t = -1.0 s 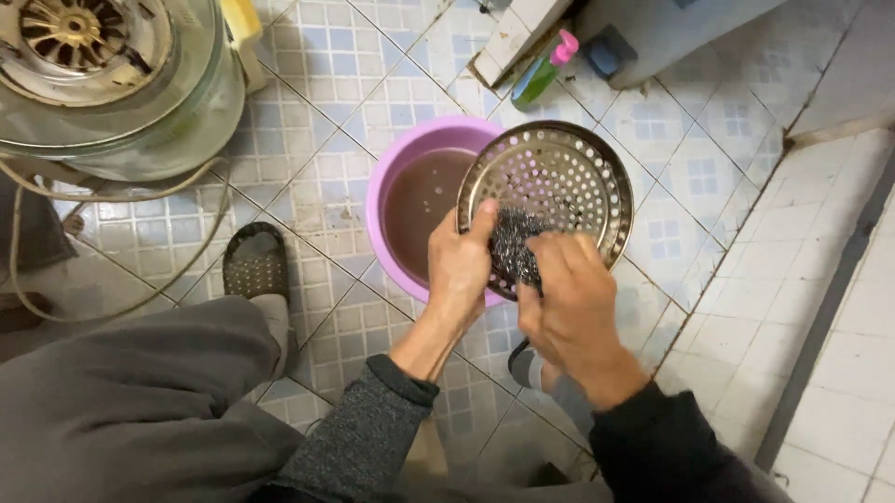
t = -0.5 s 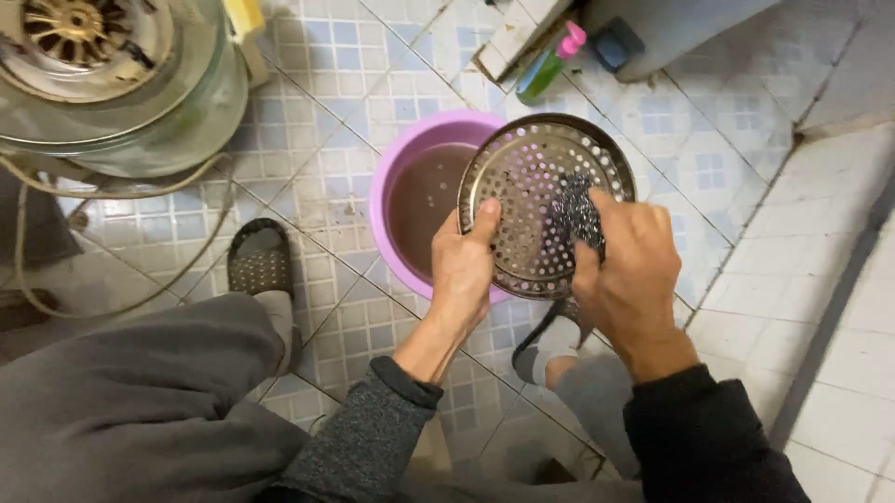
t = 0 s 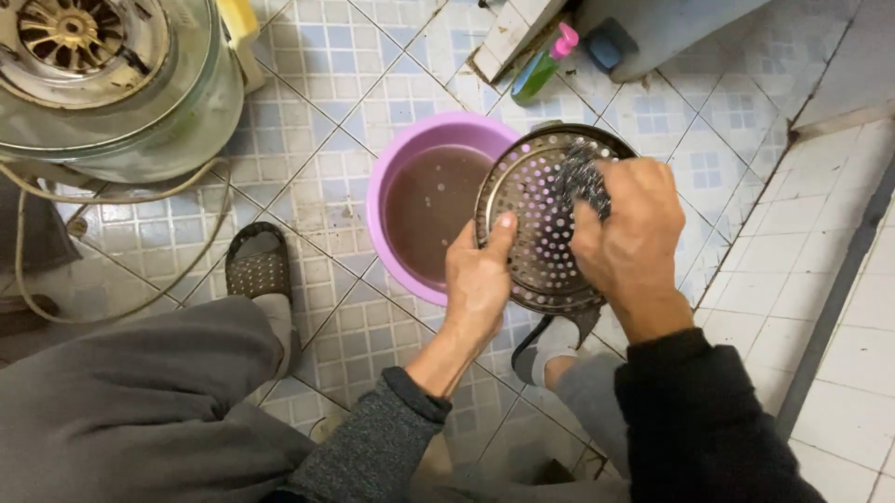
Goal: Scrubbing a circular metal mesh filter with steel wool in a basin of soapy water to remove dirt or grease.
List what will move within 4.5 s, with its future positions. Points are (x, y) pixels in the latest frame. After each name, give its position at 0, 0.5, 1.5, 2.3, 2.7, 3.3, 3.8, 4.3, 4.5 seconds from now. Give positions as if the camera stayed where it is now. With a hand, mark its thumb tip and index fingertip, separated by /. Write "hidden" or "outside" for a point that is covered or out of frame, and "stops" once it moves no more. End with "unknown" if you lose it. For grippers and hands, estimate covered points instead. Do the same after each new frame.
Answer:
round perforated metal filter: (559, 218) (561, 231) (561, 235) (558, 242) (560, 242) (569, 246) stops
steel wool scrubber: (583, 182) (553, 207) (556, 219) (589, 198) (559, 222) (542, 235) (562, 211) (582, 192) (545, 226)
left hand: (507, 209)/(511, 225) (518, 221)/(521, 238) (515, 216)/(521, 235) (520, 225)/(523, 242) (520, 229)/(521, 244) (526, 226)/(529, 246) (531, 231)/(537, 250) (528, 229)/(534, 243) (521, 225)/(527, 240)
right hand: (565, 208)/(571, 183) (552, 224)/(559, 202) (548, 213)/(559, 213) (558, 201)/(577, 198) (551, 211)/(565, 209) (534, 220)/(550, 218) (548, 211)/(556, 210) (554, 200)/(573, 200) (521, 223)/(540, 222)

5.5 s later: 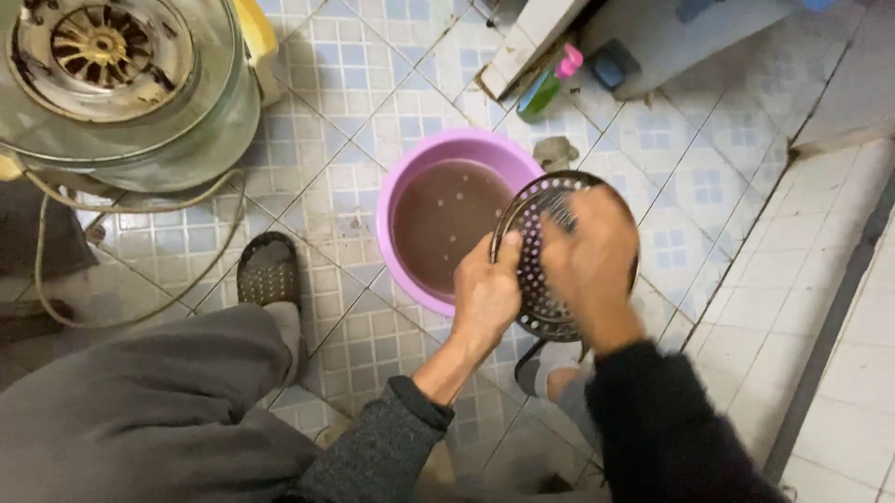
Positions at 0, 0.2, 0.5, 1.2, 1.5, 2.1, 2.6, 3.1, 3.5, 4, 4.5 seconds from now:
round perforated metal filter: (565, 254) (566, 265) (570, 262) (567, 258) (570, 261) (562, 248) (569, 260) (569, 229) (571, 239) (571, 234) (571, 258)
steel wool scrubber: (558, 214) (579, 207) (588, 205) (540, 249) (543, 248) (600, 217) (537, 250) (682, 256) (674, 265) (682, 260) (678, 256)
left hand: (516, 233)/(527, 256) (521, 238)/(531, 261) (528, 239)/(539, 262) (519, 235)/(531, 259) (520, 236)/(534, 261) (507, 222)/(522, 246) (508, 217)/(526, 254) (533, 242)/(517, 219) (537, 264)/(516, 230) (532, 260)/(519, 237) (522, 242)/(520, 231)
right hand: (546, 219)/(559, 218) (552, 218)/(568, 215) (557, 210)/(569, 210) (533, 236)/(549, 237) (537, 237)/(551, 241) (588, 214)/(601, 198) (530, 251)/(532, 240) (658, 245)/(670, 221) (665, 243)/(662, 227) (671, 238)/(670, 218) (658, 235)/(659, 219)

